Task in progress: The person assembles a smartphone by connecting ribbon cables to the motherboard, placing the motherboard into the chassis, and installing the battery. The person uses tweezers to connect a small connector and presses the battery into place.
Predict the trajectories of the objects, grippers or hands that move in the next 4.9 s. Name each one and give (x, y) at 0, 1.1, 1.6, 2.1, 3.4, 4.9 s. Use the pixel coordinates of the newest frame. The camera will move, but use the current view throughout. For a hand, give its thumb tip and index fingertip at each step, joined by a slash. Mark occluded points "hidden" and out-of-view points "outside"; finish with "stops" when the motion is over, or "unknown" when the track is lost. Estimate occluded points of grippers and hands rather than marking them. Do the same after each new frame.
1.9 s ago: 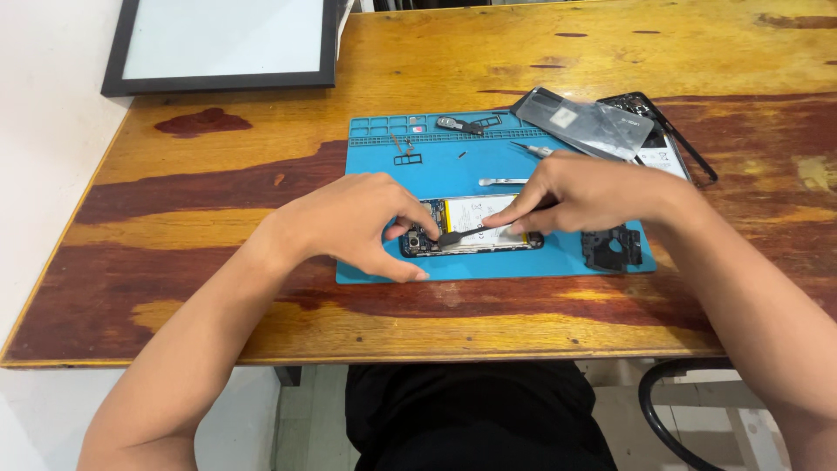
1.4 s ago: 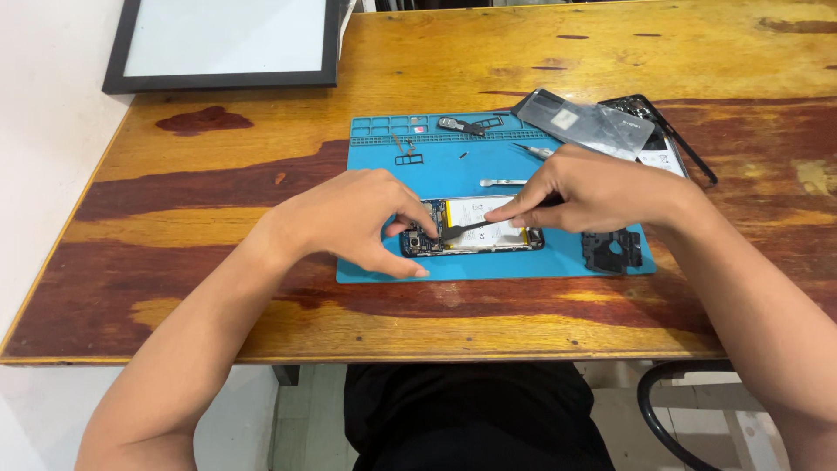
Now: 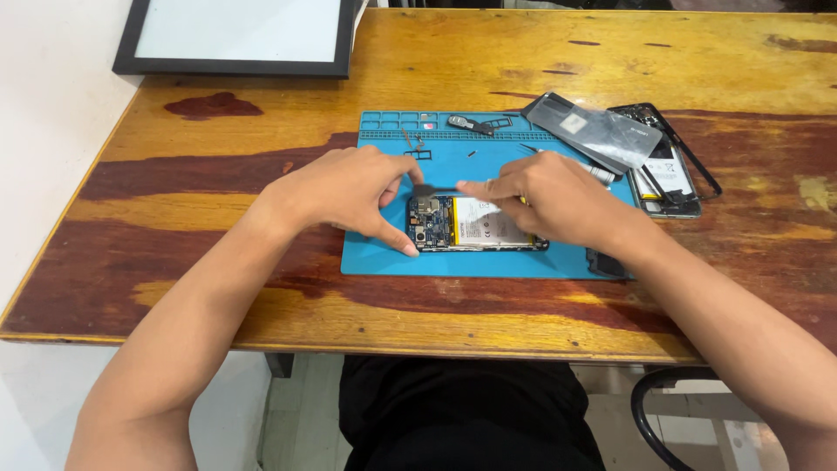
small black cleaning brush: (473, 194) (466, 224) (455, 228) (479, 227) (592, 205) (579, 189)
left hand: (407, 259)/(410, 190) (389, 262)/(426, 209) (388, 256)/(421, 211) (412, 234)/(418, 211) (468, 260)/(491, 212) (421, 257)/(433, 236)
right hand: (504, 205)/(461, 189) (493, 235)/(449, 221) (482, 236)/(438, 224) (509, 236)/(466, 227) (602, 207)/(626, 207) (589, 195)/(603, 203)

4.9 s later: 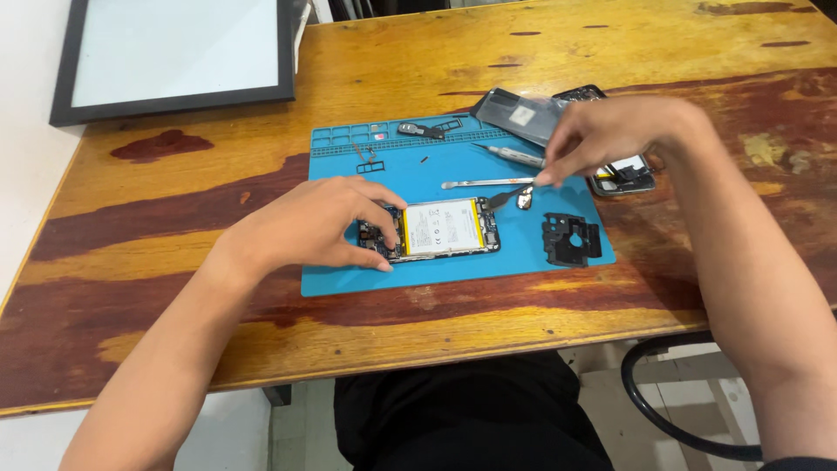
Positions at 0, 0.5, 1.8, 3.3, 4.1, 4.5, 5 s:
small black cleaning brush: (534, 182) (538, 178) (525, 196) (453, 208) (449, 194) (444, 198) (439, 199)
left hand: (383, 271)/(393, 248) (385, 274)/(387, 248) (417, 293)/(432, 225) (355, 281)/(360, 215) stops
right hand: (543, 187)/(559, 193) (541, 178)/(569, 183) (537, 197)/(570, 192) (472, 214)/(458, 203) (464, 205)/(456, 191) (462, 207)/(450, 196) (459, 206)/(452, 198)

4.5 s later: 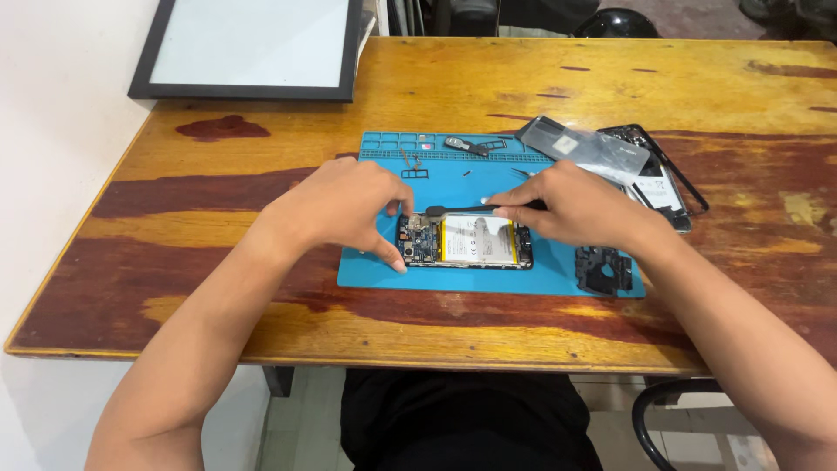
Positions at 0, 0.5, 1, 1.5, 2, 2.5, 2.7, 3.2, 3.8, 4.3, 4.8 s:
small black cleaning brush: (487, 208) (482, 209) (464, 221) (462, 224) (459, 221) (464, 228) (457, 237) (451, 248) (524, 235) (505, 205) (545, 233)
left hand: (395, 277)/(399, 216) (393, 272)/(400, 215) (391, 275)/(407, 209) (395, 281)/(420, 216) (383, 278)/(424, 212) (381, 278)/(424, 211) (392, 252)/(433, 213) (427, 234)/(419, 214) (426, 233)/(418, 213) (425, 233)/(417, 215) (431, 236)/(432, 206)
right hand: (504, 218)/(491, 207) (501, 217)/(494, 209) (478, 232)/(469, 217) (493, 236)/(457, 221) (489, 237)/(455, 219) (488, 238)/(464, 229) (487, 246)/(457, 234) (480, 260)/(443, 244) (545, 244)/(518, 238) (523, 219)/(505, 208) (565, 238)/(552, 232)

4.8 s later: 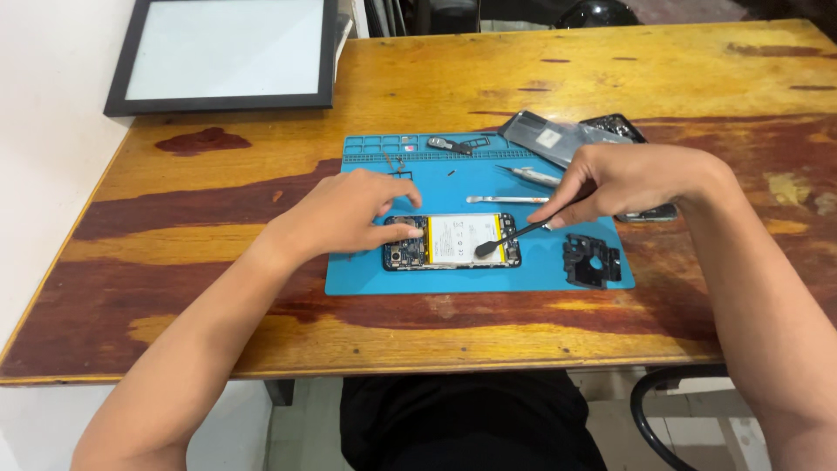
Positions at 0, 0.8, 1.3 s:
small black cleaning brush: (531, 228) (548, 219) (550, 203)
left hand: (417, 237)/(416, 207) (467, 268)/(475, 244) (460, 275)/(463, 256)
right hand: (551, 232)/(538, 226) (570, 218)/(573, 216) (566, 206)/(582, 203)

